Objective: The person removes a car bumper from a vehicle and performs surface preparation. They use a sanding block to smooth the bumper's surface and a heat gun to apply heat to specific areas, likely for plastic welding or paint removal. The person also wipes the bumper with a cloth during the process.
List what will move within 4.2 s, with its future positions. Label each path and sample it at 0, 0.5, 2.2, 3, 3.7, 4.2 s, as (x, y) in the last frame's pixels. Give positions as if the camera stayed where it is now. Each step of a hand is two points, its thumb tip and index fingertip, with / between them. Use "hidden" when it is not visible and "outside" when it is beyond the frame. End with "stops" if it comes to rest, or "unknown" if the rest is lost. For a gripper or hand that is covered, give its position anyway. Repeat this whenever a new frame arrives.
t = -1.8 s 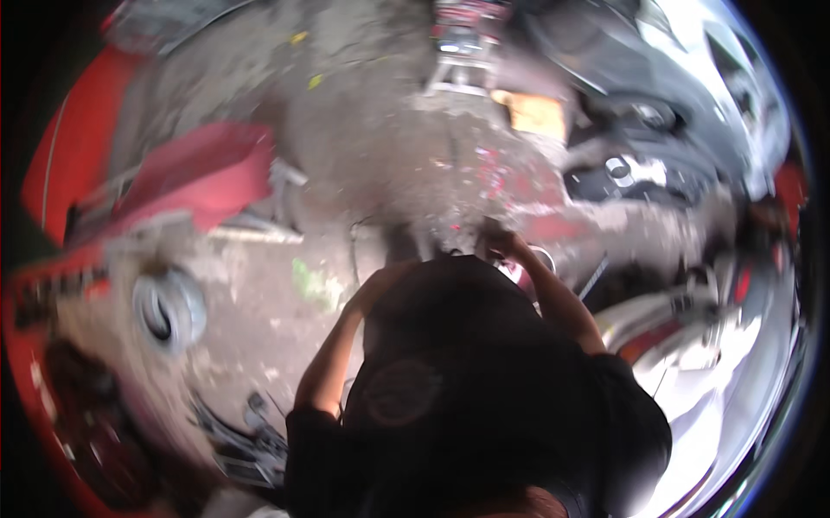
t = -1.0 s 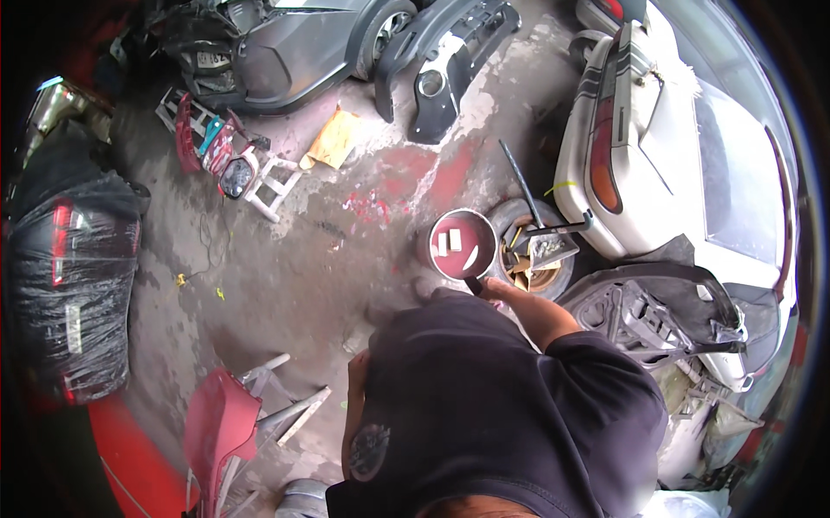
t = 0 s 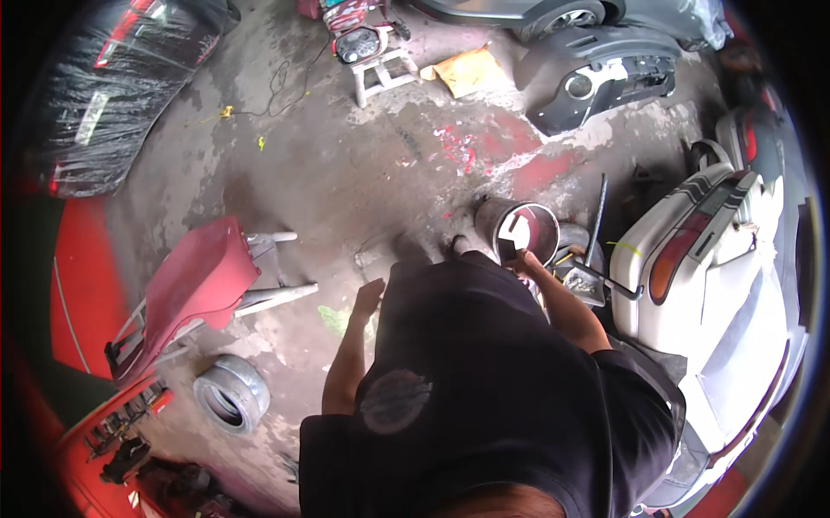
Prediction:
gray sandpaper sheet with pink cloth: (507, 251) (496, 241) (548, 226) (601, 244) (664, 199) (696, 113)
left hand: (383, 284)/(387, 285) (378, 285)/(381, 282) (466, 98)/(461, 102) (556, 109)/(552, 113) (629, 105)/(624, 105) (689, 97)/(679, 104)
right hand: (510, 271)/(499, 266) (491, 246)/(498, 254) (541, 228)/(542, 237) (596, 236)/(592, 241) (668, 194)/(663, 203) (698, 114)/(694, 115)

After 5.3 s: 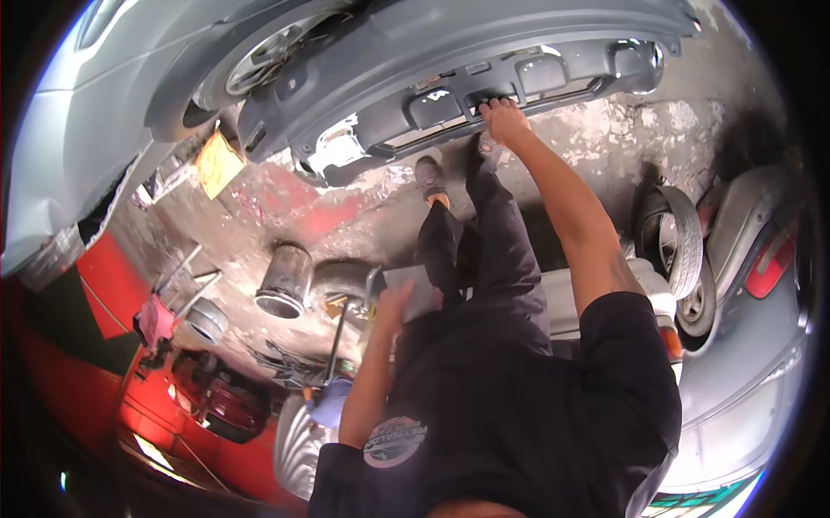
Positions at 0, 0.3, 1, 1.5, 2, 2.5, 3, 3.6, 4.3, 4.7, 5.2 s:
gray sandpaper sheet with pink cloth: (412, 290) (408, 284) (412, 292) (408, 290) (416, 289) (411, 283) (383, 272) (395, 304) (401, 289) (412, 291) (409, 288)
dark gray bumper with white patches: (480, 104) (469, 105) (469, 118) (430, 120) (438, 114) (427, 127) (428, 134) (437, 178) (373, 225) (352, 235) (348, 228)
left hand: (404, 286)/(411, 284) (405, 276)/(410, 273) (407, 285)/(414, 284) (404, 286)/(411, 287) (415, 284)/(420, 286) (406, 278)/(414, 277) (374, 264)/(392, 261) (386, 298)/(398, 295) (392, 289)/(402, 278) (403, 293)/(409, 283) (404, 291)/(407, 281)
right hand: (491, 121)/(487, 109) (484, 116)/(485, 109) (493, 143)/(493, 135) (489, 78)/(487, 57) (480, 80)/(477, 57) (467, 96)/(463, 79) (480, 114)/(474, 90) (510, 170)/(518, 149) (451, 212)/(465, 189) (462, 212)/(480, 194) (460, 213)/(477, 178)

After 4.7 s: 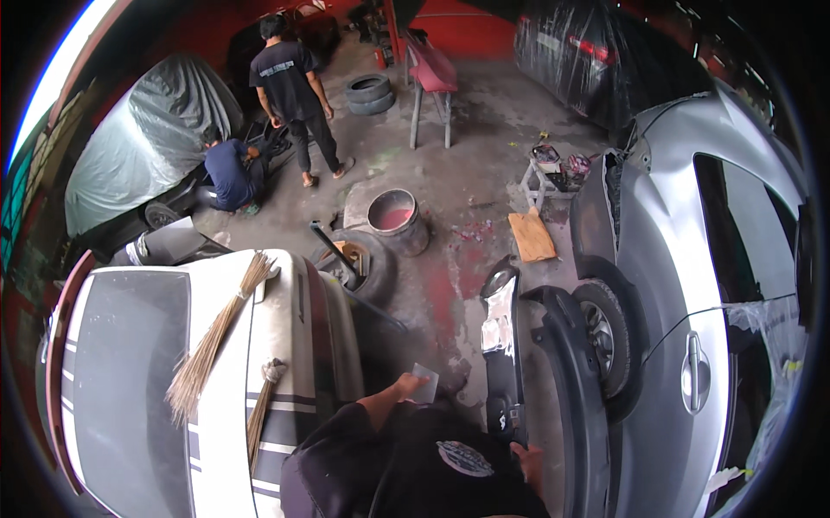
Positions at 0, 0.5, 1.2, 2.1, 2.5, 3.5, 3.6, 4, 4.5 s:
dark gray bumper with white patches: (504, 369) (510, 368) (509, 382) (502, 389) (502, 393) (494, 385) stops
right hand: (514, 445)/(516, 454) (515, 444)/(524, 453) (511, 450)/(522, 459) (502, 454)/(513, 459) stops

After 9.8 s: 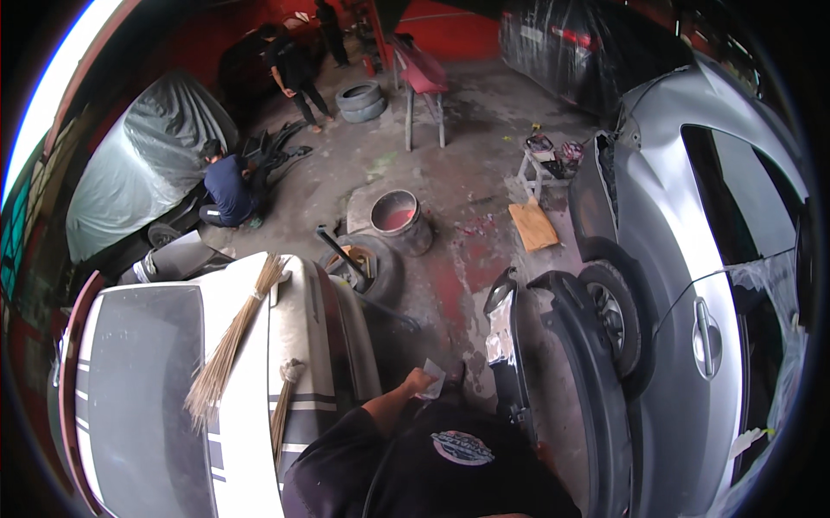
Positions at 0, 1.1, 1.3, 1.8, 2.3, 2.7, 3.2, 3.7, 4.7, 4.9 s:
gray sandpaper sheet with pink cloth: (432, 379) (429, 380) (433, 379) (434, 379) (436, 378) (423, 381) (449, 346) (555, 158) (416, 330) (438, 340)
left hand: (438, 377)/(430, 382) (437, 382)/(433, 380) (438, 384)/(434, 382) (441, 381)/(429, 382) (442, 381)/(436, 379) (429, 383)/(435, 377) (450, 340)/(450, 341) (553, 149)/(562, 151) (423, 324)/(423, 328) (444, 327)/(446, 334)
right hand: (521, 447)/(533, 449) (518, 448)/(531, 449) (518, 448)/(531, 450) (522, 444)/(533, 450) (520, 449)/(534, 448) (521, 446)/(529, 450) (522, 440)/(534, 442) (527, 441)/(537, 439) (512, 417)/(520, 414) (530, 396)/(531, 397)

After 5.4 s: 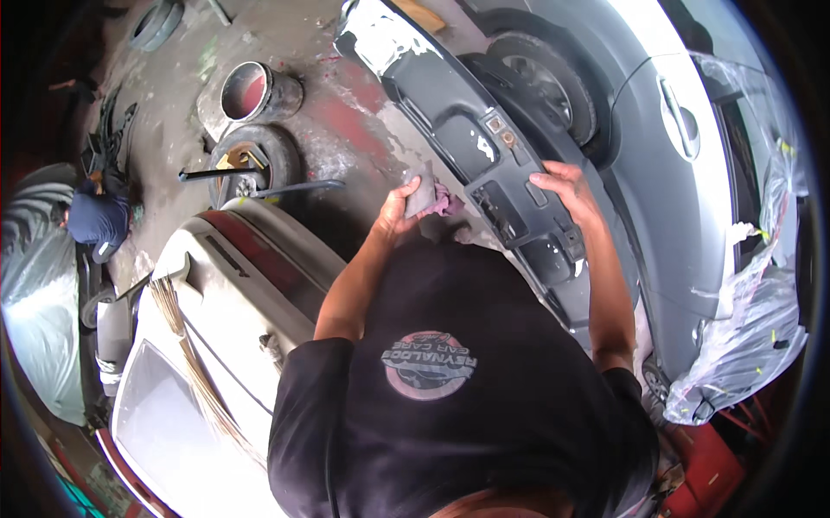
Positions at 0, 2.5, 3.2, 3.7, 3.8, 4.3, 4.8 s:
gray sandpaper sheet with pink cloth: (420, 192) (428, 217) (377, 196) (367, 188) (366, 200) (310, 165) (360, 208)
dark gray bumper with white patches: (486, 162) (532, 68) (484, 100) (483, 127) (478, 123) (481, 123) (502, 142)
left hand: (416, 174)/(434, 179) (420, 212)/(458, 177) (373, 196)/(401, 162) (360, 191)/(391, 152) (361, 200)/(392, 162) (307, 161)/(312, 101) (360, 201)/(374, 175)
right hand: (536, 177)/(530, 172) (670, 116)/(658, 117) (664, 118)/(645, 129) (659, 125)/(644, 142) (658, 124)/(643, 140) (655, 130)/(639, 144) (646, 128)/(635, 128)

